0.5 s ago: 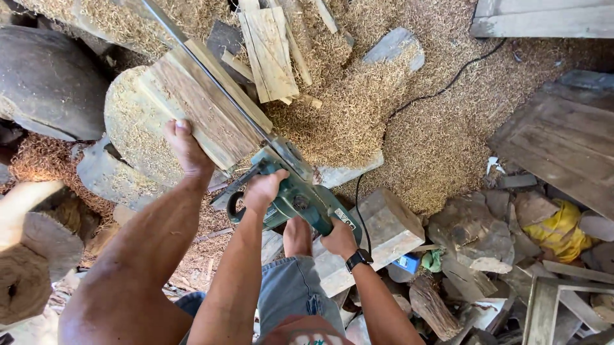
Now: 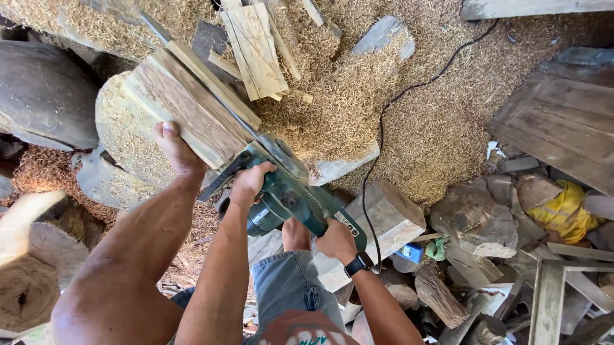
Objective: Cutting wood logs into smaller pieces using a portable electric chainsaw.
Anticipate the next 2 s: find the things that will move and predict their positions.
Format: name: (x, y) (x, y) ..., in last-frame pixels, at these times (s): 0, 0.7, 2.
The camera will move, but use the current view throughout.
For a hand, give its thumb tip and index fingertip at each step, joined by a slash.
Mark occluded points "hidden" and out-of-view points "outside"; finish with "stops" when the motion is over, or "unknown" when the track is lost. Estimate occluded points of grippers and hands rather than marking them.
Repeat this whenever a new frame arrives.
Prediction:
left hand: (272, 166)/(266, 180) (279, 170)/(267, 182) (288, 178)/(275, 183)
right hand: (319, 236)/(322, 229) (313, 224)/(317, 216) (315, 226)/(327, 209)

